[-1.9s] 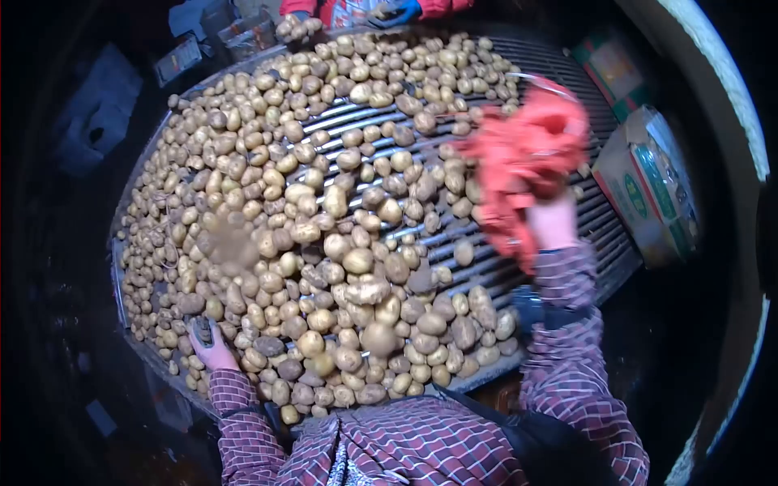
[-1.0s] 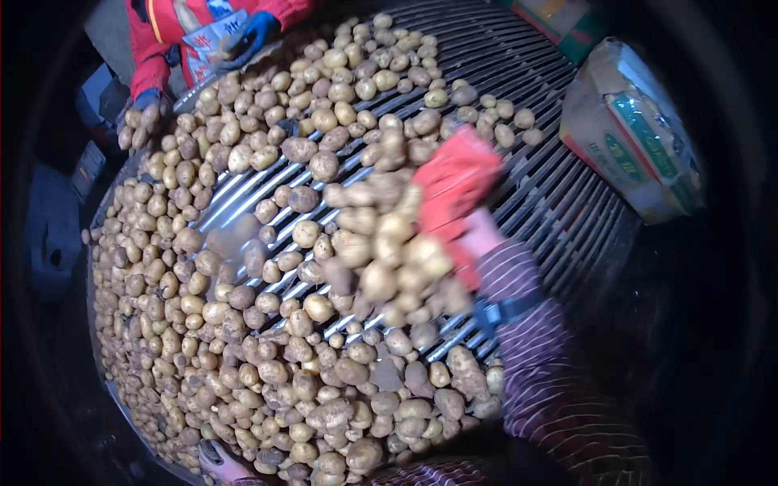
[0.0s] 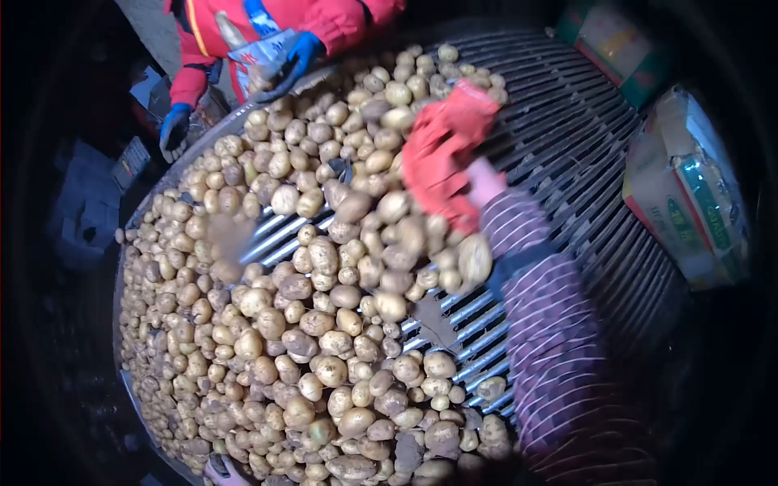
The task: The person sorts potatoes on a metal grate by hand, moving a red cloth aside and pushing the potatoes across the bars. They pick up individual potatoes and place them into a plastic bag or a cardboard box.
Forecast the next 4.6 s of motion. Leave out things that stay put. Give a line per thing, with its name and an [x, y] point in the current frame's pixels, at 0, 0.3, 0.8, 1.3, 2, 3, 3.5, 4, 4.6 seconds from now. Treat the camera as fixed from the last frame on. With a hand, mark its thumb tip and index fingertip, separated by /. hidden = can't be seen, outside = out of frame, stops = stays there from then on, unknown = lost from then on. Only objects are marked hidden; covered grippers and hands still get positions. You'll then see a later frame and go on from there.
red cloth: [445, 148] [415, 96] [447, 82] [347, 186] [590, 321] [617, 344] stops
large oval potato: hidden hidden hidden hidden hidden outside outside [570, 485] hidden
handful of dark dirt clods: hidden hidden hidden [219, 460] outside outside outside outside outside
left hand: [225, 458]/[211, 458] [223, 458]/[210, 455] [226, 462]/[210, 457] [226, 456]/[214, 452] outside outside outside outside outside
right hand: [456, 174]/[454, 161] [449, 130]/[448, 111] [439, 105]/[446, 105] [374, 204]/[370, 189] [593, 341]/[590, 329] outside outside [562, 485]/[577, 473] outside

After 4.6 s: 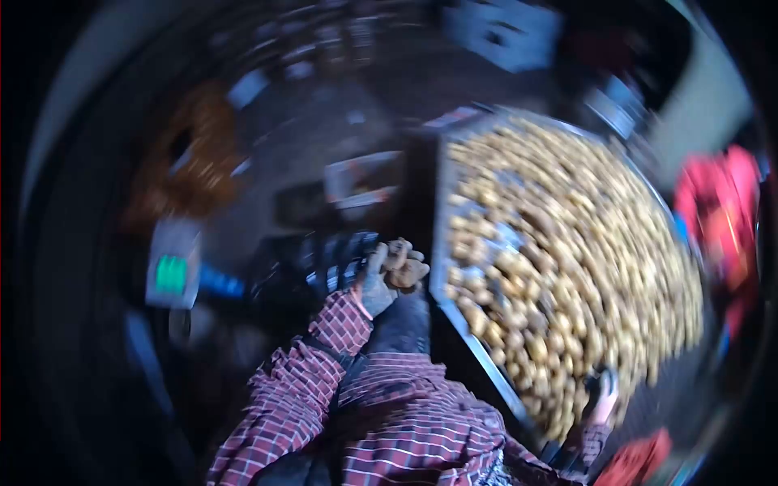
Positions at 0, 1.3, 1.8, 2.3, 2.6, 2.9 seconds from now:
left hand: [377, 248]/[405, 248] [379, 262]/[386, 254] [539, 360]/[566, 340] [516, 326]/[528, 313] [523, 342]/[529, 334] [521, 335]/[530, 316]
right hand: [604, 378]/[602, 367] [585, 380]/[584, 374] [558, 440]/[575, 434] [536, 358]/[550, 345] [542, 353]/[556, 338] [546, 355]/[561, 337]

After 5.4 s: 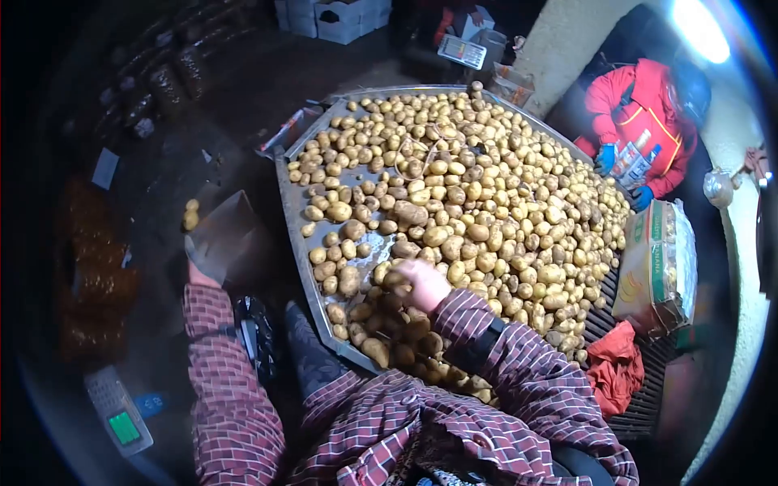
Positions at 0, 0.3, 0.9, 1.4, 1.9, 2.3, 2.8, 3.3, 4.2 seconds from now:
red cloth: [614, 368] [614, 368] [614, 368] [614, 368] [614, 368] [614, 368] [612, 373] [608, 395] [608, 395]
pair of brown potatoes: hidden hidden [486, 311] [545, 371] outside hidden hidden hidden hidden
left hand: [209, 241]/[217, 228] [333, 271]/[333, 262] [362, 294]/[356, 265] [474, 353]/[485, 324] [453, 349]/[471, 332] [454, 351]/[467, 333] [451, 350]/[464, 331] [454, 350]/[467, 330] [485, 371]/[488, 368]
right hand: [398, 283]/[393, 264] [401, 216]/[399, 191] [475, 319]/[473, 304] [571, 371]/[552, 355] outside [600, 433]/[610, 437] [597, 400]/[601, 392] [537, 384]/[545, 378] [531, 288]/[542, 286]

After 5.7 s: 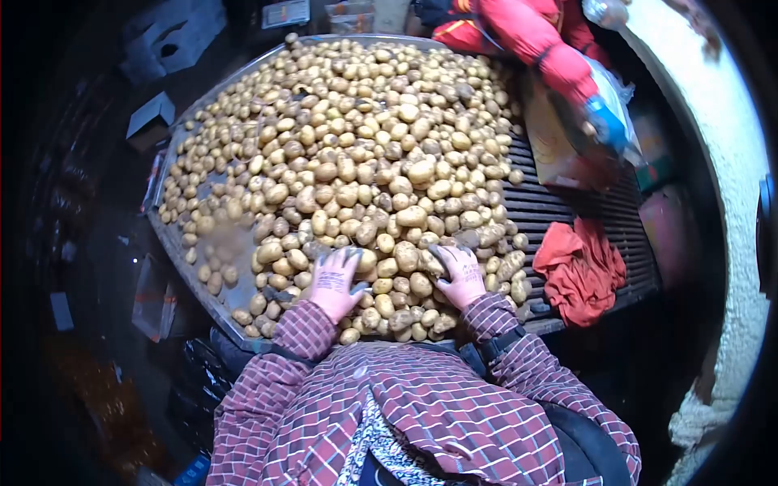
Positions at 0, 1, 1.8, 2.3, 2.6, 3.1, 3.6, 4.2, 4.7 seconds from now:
dirt-speckled potato: hidden hidden [498, 246] [501, 399] [503, 416] hidden hidden hidden hidden
left hand: [361, 288]/[354, 252] [338, 289]/[330, 267] [337, 287]/[331, 266] [336, 284]/[332, 267] [336, 285]/[332, 267] [329, 308]/[326, 283] [277, 332]/[265, 318] [278, 305]/[269, 285] [186, 322]/[173, 308]
right hand: [434, 278]/[433, 247] [434, 209]/[429, 194] [504, 264]/[504, 238] [517, 390]/[503, 389] [515, 421]/[506, 414] [491, 318]/[509, 297] [409, 302]/[410, 284] [339, 300]/[326, 279] [265, 260]/[256, 239]

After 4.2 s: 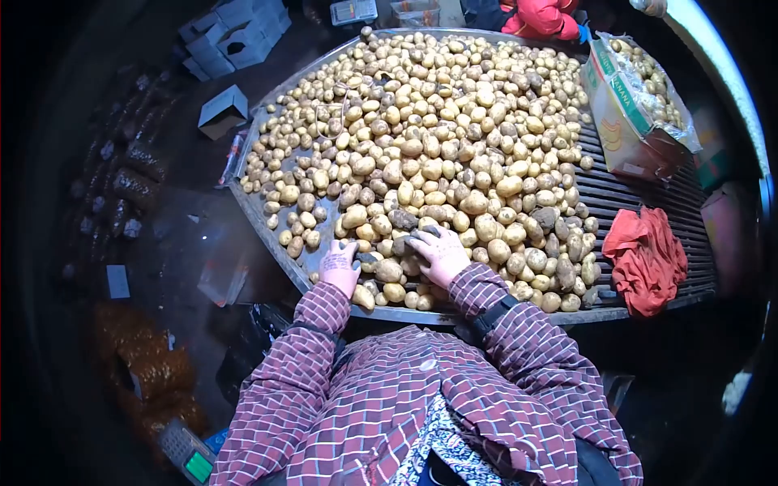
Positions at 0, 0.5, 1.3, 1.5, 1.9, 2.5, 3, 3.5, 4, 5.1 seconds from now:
handful of yellow potatoes: hidden hidden [358, 293] [392, 275] [374, 274] [263, 296] [245, 334] hidden hidden hidden
pair of yellow potatoes: hidden hidden hidden hidden [340, 251] [235, 377] [269, 357] hidden hidden hidden
handful of pale oval potatoes: hidden hidden hidden hidden hidden hidden hidden hidden [370, 251] [390, 223]
left hand: [358, 267]/[352, 248] [259, 283]/[247, 269] [325, 253]/[333, 244] [358, 276]/[369, 255] [334, 266]/[334, 240] [222, 376]/[229, 369] [249, 354]/[258, 352] [299, 219]/[288, 200] [333, 203]/[332, 180] [355, 194]/[361, 169]
right hand: [421, 264]/[411, 242] [352, 221]/[345, 201] [358, 303]/[366, 281] [381, 291]/[392, 269] [375, 283]/[376, 261] [263, 273]/[264, 290] [259, 325]/[266, 319] [367, 279]/[366, 280] [371, 231]/[364, 236] [390, 212]/[386, 203]

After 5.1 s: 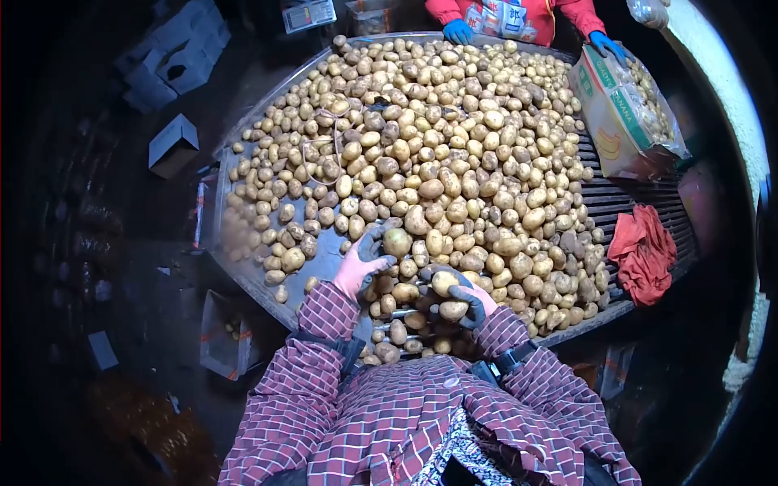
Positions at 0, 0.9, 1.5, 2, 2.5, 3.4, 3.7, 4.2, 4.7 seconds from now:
handful of pale oval potatoes: [449, 296] [438, 307] [442, 312] [452, 318] [456, 330] [485, 311] [423, 296] [282, 447] hidden
pair of small yellow potatoes: hidden hidden hidden hidden hidden [302, 289] [258, 365] [291, 423] hidden
left hand: [393, 263]/[389, 229] [277, 281]/[263, 265] [413, 300]/[413, 274] [365, 242]/[352, 217] [361, 243]/[357, 220] [292, 281]/[308, 273] [237, 361]/[249, 349] [273, 417]/[283, 410] [358, 356]/[353, 336]
right hand: [450, 288]/[434, 271] [440, 298]/[426, 286] [455, 295]/[433, 291] [465, 294]/[433, 292] [442, 338]/[429, 302] [497, 304]/[472, 283] [425, 283]/[406, 273] [319, 392]/[315, 380] [452, 353]/[443, 351]

